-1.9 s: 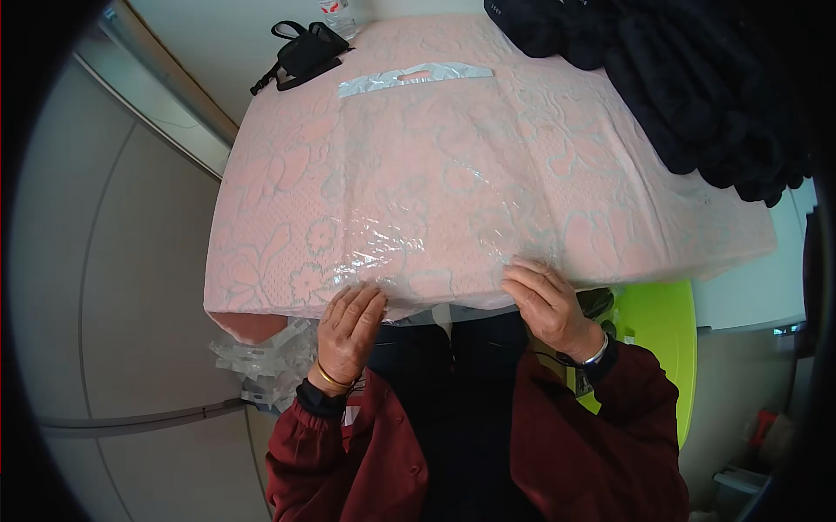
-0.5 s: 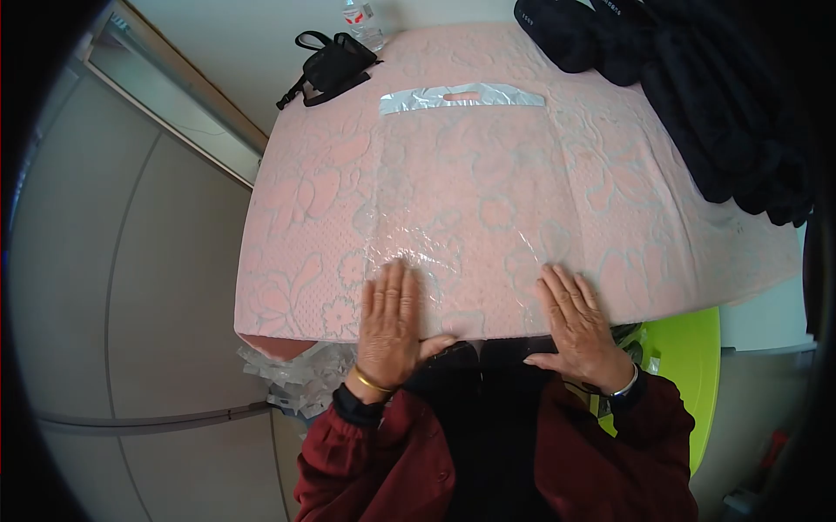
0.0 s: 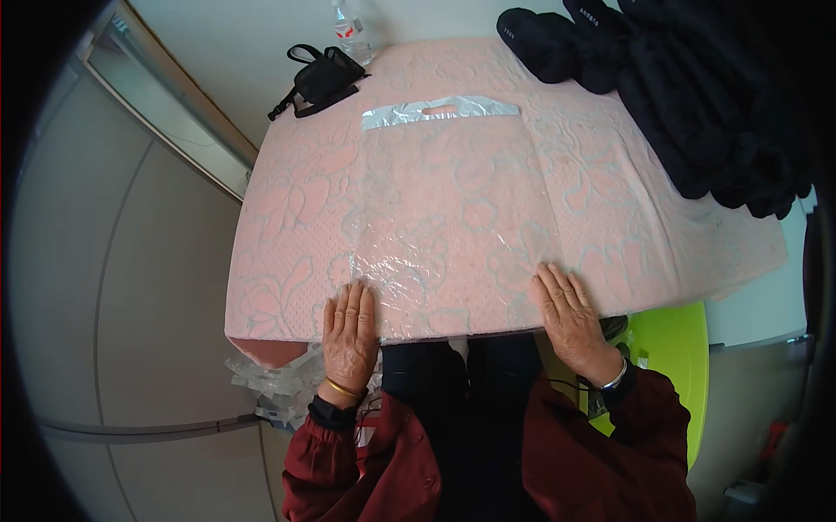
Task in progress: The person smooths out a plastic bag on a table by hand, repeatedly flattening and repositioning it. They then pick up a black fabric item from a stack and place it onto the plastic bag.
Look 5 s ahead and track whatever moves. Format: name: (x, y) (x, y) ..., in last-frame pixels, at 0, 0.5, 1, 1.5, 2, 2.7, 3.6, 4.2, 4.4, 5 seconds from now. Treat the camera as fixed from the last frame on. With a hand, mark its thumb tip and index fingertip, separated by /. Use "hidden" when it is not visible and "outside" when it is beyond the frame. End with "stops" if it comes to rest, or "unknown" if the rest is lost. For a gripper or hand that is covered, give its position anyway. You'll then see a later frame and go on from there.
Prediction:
clear plastic bag with white handle strip: (451, 222) (456, 245) (456, 249) (453, 241) (465, 260) (455, 262) (461, 302) (458, 295) (462, 303) (464, 323)
left hand: (370, 323)/(366, 288) (396, 377)/(372, 334) (511, 356)/(486, 287) (427, 336)/(380, 276) (409, 367)/(374, 322) (440, 336)/(396, 271) (497, 365)/(464, 292) (421, 329)/(377, 267) (419, 340)/(375, 281) (501, 356)/(472, 282)
right hand: (552, 307)/(539, 276) (558, 373)/(573, 311) (507, 343)/(513, 279) (536, 333)/(546, 262) (544, 374)/(562, 314) (519, 337)/(536, 257) (493, 363)/(508, 284) (510, 346)/(529, 266) (528, 353)/(552, 276) (501, 340)/(512, 267)

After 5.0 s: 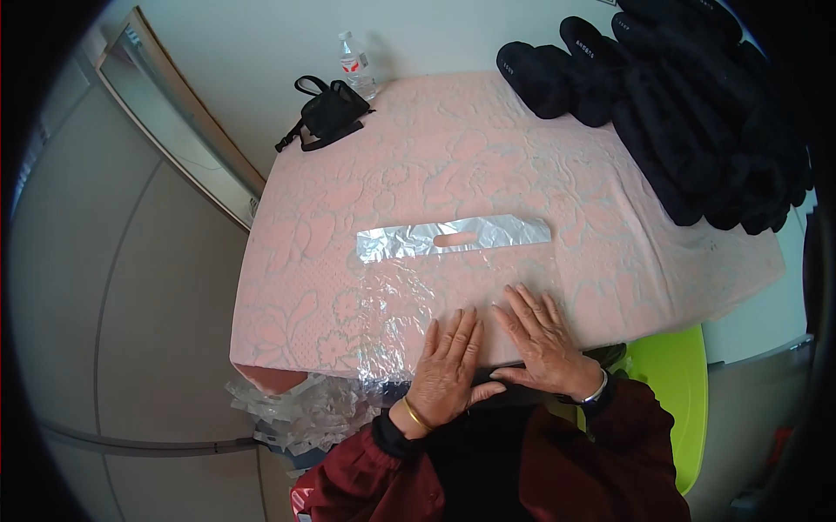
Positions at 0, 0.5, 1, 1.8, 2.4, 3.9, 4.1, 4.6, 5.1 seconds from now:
clear plastic bag with white handle strip: (462, 358) (459, 356) (461, 357) (460, 355) (456, 357) (493, 273) (469, 280) (474, 263) (487, 259)
left hand: (497, 388)/(470, 319) (419, 363)/(376, 306) (391, 352)/(364, 315) (393, 375)/(370, 336) (372, 339)/(363, 329) (465, 460)/(470, 403) (451, 470)/(467, 422) (402, 393)/(405, 360) (448, 403)/(443, 367)
right hand: (498, 373)/(508, 304) (523, 365)/(541, 295) (556, 358)/(566, 314) (543, 350)/(549, 334) (538, 392)/(540, 382) (499, 394)/(487, 371) (496, 390)/(479, 374) (559, 353)/(543, 345) (520, 364)/(518, 337)

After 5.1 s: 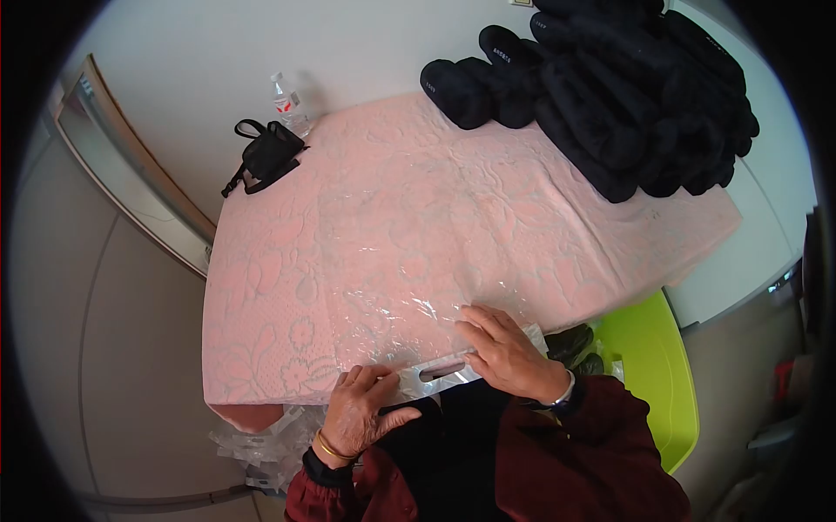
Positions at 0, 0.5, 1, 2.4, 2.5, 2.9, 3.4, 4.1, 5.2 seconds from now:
clear plastic bag with white handle strip: (418, 268) (411, 272) (407, 294) (414, 329) (413, 330) (411, 327) (410, 334) (410, 347) (417, 366)
left hand: (407, 407)/(396, 374) (429, 381)/(390, 322) (401, 409)/(348, 353) (390, 424)/(340, 373) (389, 429)/(339, 375) (462, 387)/(423, 324) (381, 392)/(334, 339) (446, 387)/(406, 330) (461, 386)/(420, 321)
right hand: (469, 359)/(460, 333) (467, 368)/(474, 293) (487, 380)/(498, 309) (504, 395)/(509, 336) (501, 393)/(513, 331) (445, 377)/(445, 311) (488, 375)/(495, 299) (448, 371)/(445, 310) (438, 373)/(428, 317)

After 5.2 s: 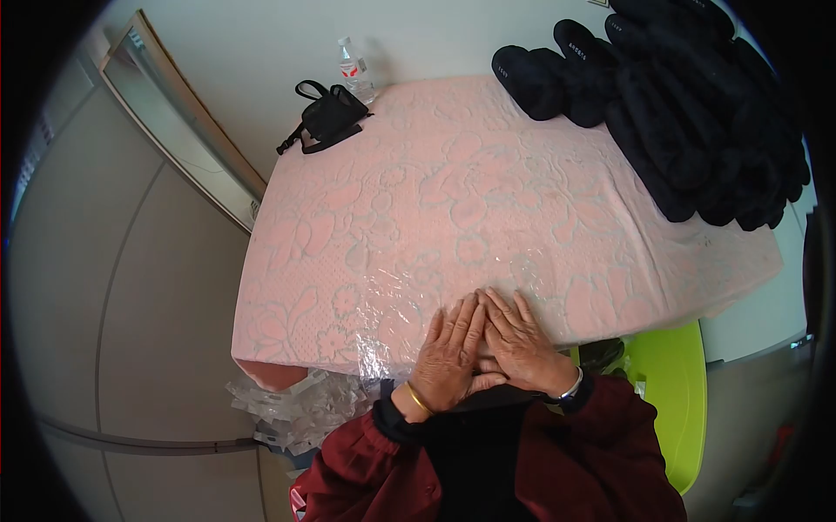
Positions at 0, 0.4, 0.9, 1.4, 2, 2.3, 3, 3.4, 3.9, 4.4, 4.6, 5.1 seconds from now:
clear plastic bag with white handle strip: (460, 352) (459, 339) (461, 351) (457, 339) (456, 340) (464, 324) (391, 218) (420, 242) (425, 256) (420, 264) (425, 266) (421, 254)
left hand: (499, 380)/(471, 307) (410, 361)/(375, 298) (480, 372)/(463, 288) (390, 308)/(362, 255) (371, 304)/(349, 291) (375, 303)/(362, 300) (274, 278)/(277, 283) (299, 298)/(299, 303) (303, 306)/(310, 319) (293, 326)/(294, 332) (313, 331)/(303, 331) (344, 333)/(328, 326)
right hand: (478, 362)/(479, 305) (528, 334)/(543, 274) (498, 348)/(503, 277) (519, 339)/(525, 276) (534, 334)/(540, 274) (552, 303)/(561, 251) (560, 333)/(559, 316) (545, 312)/(550, 289) (532, 326)/(532, 297) (539, 354)/(537, 323) (545, 334)/(544, 310) (537, 321)/(539, 291)

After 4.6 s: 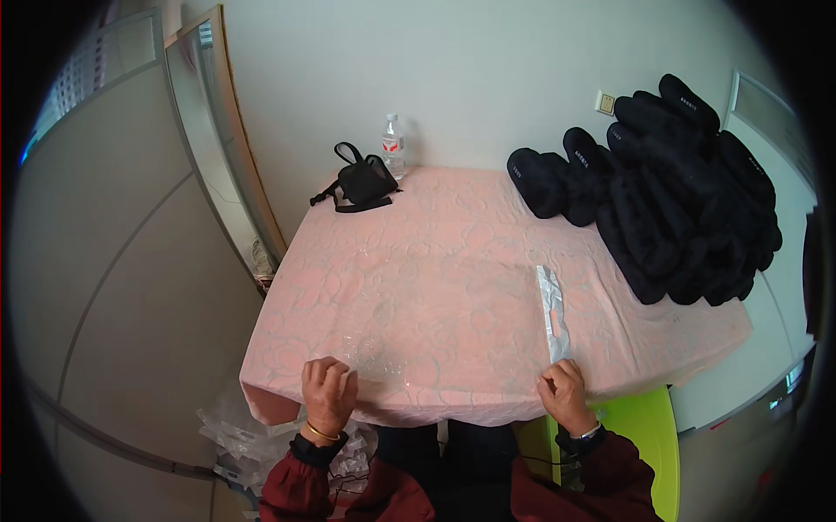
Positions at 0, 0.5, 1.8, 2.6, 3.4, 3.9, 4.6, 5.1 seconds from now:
clear plastic bag with white handle strip: (452, 326) (448, 317) (466, 316) (473, 320) (465, 324) (460, 348) (468, 351) (470, 357)
left hand: (347, 368)/(339, 366) (370, 375)/(356, 367) (356, 360)/(345, 368) (375, 362)/(367, 364) (403, 370)/(380, 333) (351, 405)/(320, 372) (491, 401)/(475, 355) (367, 388)/(340, 354)
right hand: (538, 390)/(538, 371) (534, 378)/(537, 354) (533, 382)/(538, 360) (546, 378)/(543, 362) (515, 388)/(528, 345) (535, 409)/(548, 367) (520, 404)/(534, 353) (534, 396)/(552, 351)

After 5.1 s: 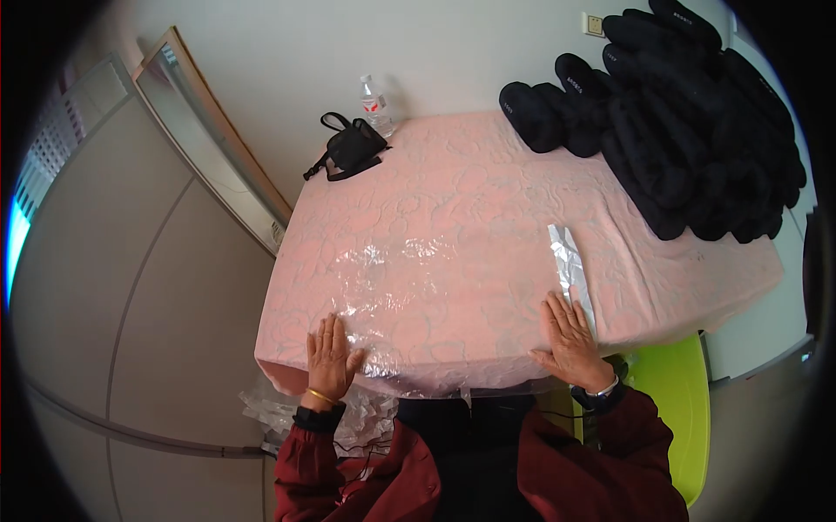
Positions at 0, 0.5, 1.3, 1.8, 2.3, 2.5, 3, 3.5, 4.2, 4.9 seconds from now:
clear plastic bag with white handle strip: (460, 311) (454, 332) (452, 324) (462, 330) (460, 324) (459, 325) (463, 324) (404, 263) (444, 261) (441, 267)
left hand: (362, 351)/(336, 320) (462, 368)/(438, 318) (358, 340)/(329, 310) (509, 338)/(490, 279) (444, 314)/(425, 268) (397, 304)/(375, 266) (386, 287)/(377, 258) (307, 246)/(312, 260) (367, 313)/(369, 323) (367, 327)/(353, 308)
right hand: (534, 350)/(550, 299) (525, 361)/(536, 310) (541, 340)/(556, 291) (529, 316)/(542, 265) (539, 321)/(548, 270) (541, 321)/(549, 269) (542, 341)/(536, 309) (535, 372)/(531, 351) (540, 330)/(546, 297) (524, 323)/(533, 318)

